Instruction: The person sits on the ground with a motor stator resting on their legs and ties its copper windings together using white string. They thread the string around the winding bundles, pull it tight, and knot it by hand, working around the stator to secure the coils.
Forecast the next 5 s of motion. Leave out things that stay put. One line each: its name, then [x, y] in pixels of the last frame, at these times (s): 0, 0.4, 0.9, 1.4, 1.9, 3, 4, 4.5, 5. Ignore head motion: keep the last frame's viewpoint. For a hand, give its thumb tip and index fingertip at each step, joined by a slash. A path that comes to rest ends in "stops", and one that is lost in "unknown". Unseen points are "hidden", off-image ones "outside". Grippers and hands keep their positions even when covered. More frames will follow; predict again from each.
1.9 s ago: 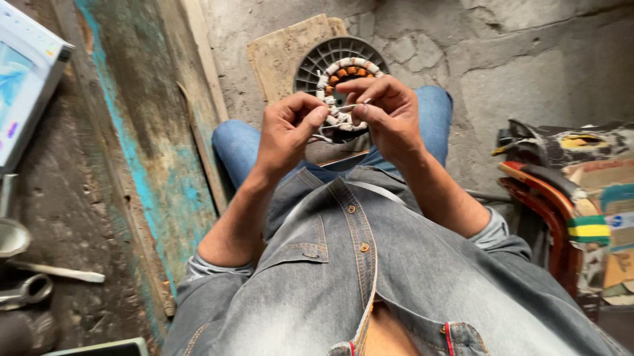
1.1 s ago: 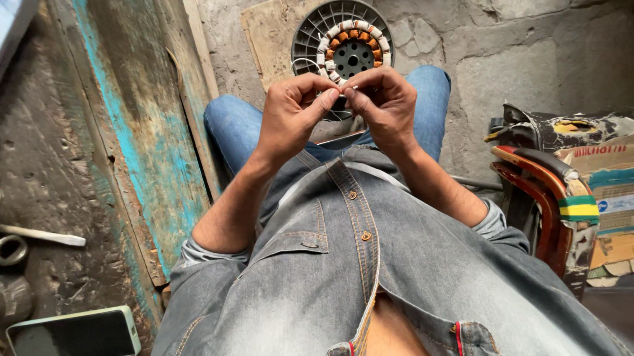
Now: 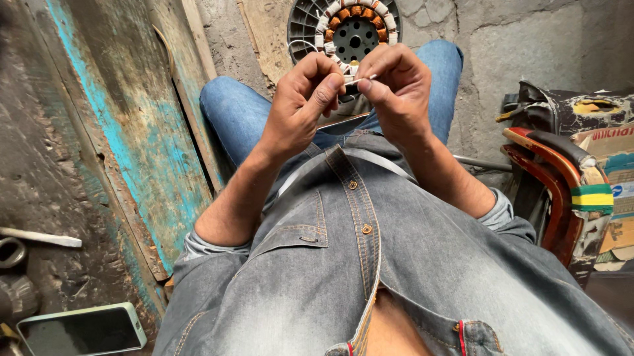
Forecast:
white string: [351, 82] [261, 199] [127, 261] outside outside [38, 147] [258, 96] [343, 56] [417, 9]
left hand: [339, 78]/[341, 85] [231, 191]/[246, 192] [102, 257]/[114, 251] outside outside [5, 140]/outside [246, 110]/[238, 93] [338, 75]/[336, 48] [414, 22]/[413, 13]
right hand: [363, 83]/[375, 77] [279, 196]/[282, 188] [147, 264]/[151, 258] outside outside [64, 152]/[71, 145] [266, 99]/[274, 92] [347, 58]/[364, 47] [424, 13]/outside

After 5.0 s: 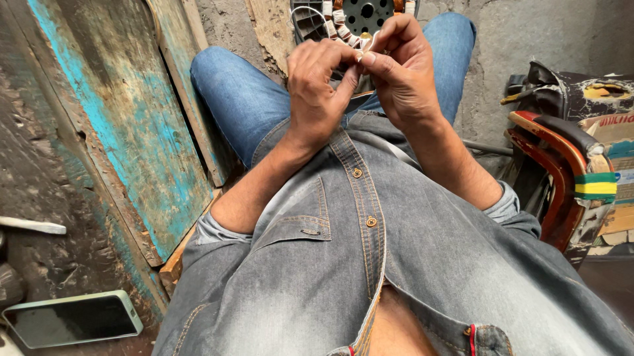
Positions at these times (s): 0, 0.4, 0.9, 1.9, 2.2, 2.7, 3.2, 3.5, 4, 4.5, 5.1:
white string: [363, 53] [402, 40] outside outside outside outside outside outside outside outside outside
left hand: [360, 65]/[358, 58] [397, 51]/[391, 52] outside outside outside outside outside outside outside outside outside
right hand: [368, 58]/[387, 35] [407, 41]/[430, 31] outside outside outside outside outside outside outside outside outside

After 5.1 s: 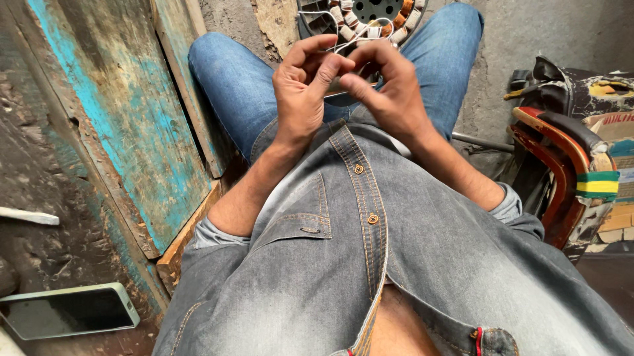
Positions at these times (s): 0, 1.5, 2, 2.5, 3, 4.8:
white string: [353, 40] [387, 34] [396, 28] [392, 18] [411, 13] hidden
left hand: [336, 60]/[333, 40] [382, 37]/[373, 40] [391, 33]/[395, 9] [387, 33]/[374, 43] outside outside
right hand: [345, 81]/[355, 62] [402, 46]/[399, 31] [409, 35]/[406, 24] outside outside unknown

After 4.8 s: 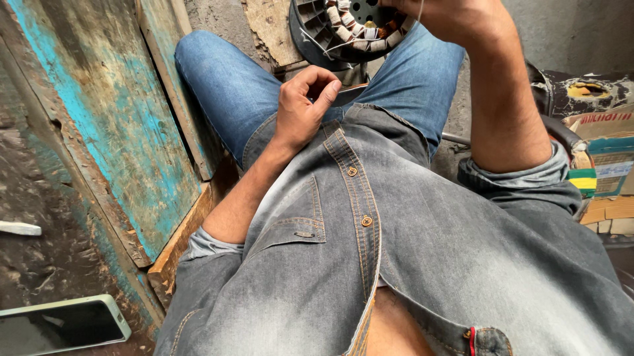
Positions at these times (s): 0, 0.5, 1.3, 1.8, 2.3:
white string: hidden hidden [392, 27] [376, 21] [326, 3]
left hand: [338, 83]/[334, 86] [358, 80]/[353, 84] [385, 46]/[374, 15] outside outside

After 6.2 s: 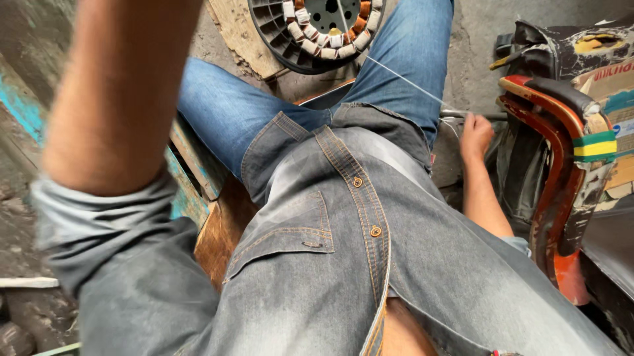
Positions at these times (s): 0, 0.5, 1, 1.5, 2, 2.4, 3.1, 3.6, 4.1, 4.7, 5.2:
white string: [396, 74] [379, 54] [410, 44] [430, 62] [437, 73] [413, 42] [417, 14] [435, 2] [456, 49] outside [415, 16]
right hand: [467, 88]/[467, 108] [456, 67]/[466, 63] [453, 68]/[460, 92] [473, 90]/[471, 112] [486, 72]/[514, 46] [415, 60]/[422, 71] [459, 10]/[453, 52] outside/[485, 45] [513, 43]/[510, 55] [619, 13]/[600, 35] [448, 54]/[445, 52]

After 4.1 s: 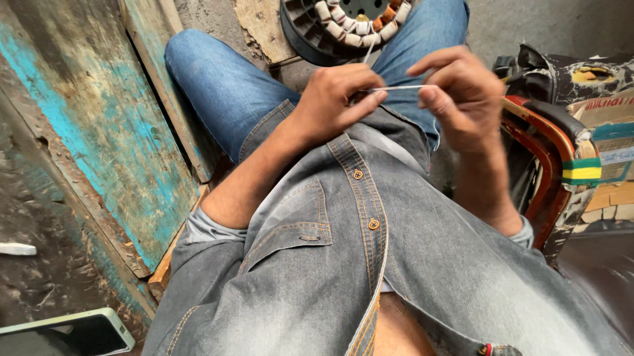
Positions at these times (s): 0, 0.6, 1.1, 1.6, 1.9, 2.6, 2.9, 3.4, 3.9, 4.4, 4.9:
white string: [398, 88] [399, 41] [368, 66] [365, 62] [353, 50] [336, 46] [358, 74] [305, 55] [285, 65] [286, 53] [323, 20]
left hand: [382, 98]/[381, 85] [188, 29]/[232, 27] [378, 112]/[380, 50] [219, 44]/[210, 5] [360, 86]/[350, 19] [246, 55]/outside [344, 78]/[345, 41] [245, 60]/[226, 10] [247, 45]/[248, 28] [254, 57]/[249, 48] [303, 66]/[280, 19]
right hand: [430, 91]/[432, 98] [514, 78]/[503, 90] [388, 92]/[389, 90] [520, 67]/[515, 73] [385, 74]/[392, 72] [478, 53]/[476, 55] [387, 46]/[395, 39] [457, 64]/[457, 68] [402, 81]/[403, 78] [463, 1]/[466, 3] [376, 59]/[376, 55]

